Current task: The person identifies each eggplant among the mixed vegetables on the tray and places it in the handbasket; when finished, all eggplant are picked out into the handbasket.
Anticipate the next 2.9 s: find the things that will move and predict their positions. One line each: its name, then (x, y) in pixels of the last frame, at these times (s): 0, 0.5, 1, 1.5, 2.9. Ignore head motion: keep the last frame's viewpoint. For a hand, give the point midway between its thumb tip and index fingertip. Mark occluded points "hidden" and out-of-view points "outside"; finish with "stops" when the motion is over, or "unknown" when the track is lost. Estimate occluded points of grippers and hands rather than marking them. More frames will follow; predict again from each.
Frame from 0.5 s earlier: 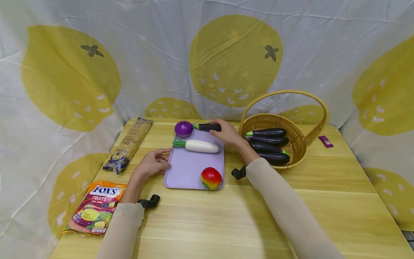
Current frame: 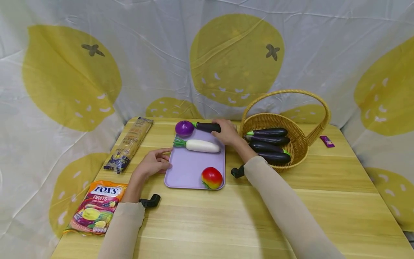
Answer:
dark purple eggplant: (210, 127) (209, 128) (208, 127) (209, 127) (273, 141)
right hand: (207, 126) (208, 129) (210, 128) (210, 128) (276, 143)

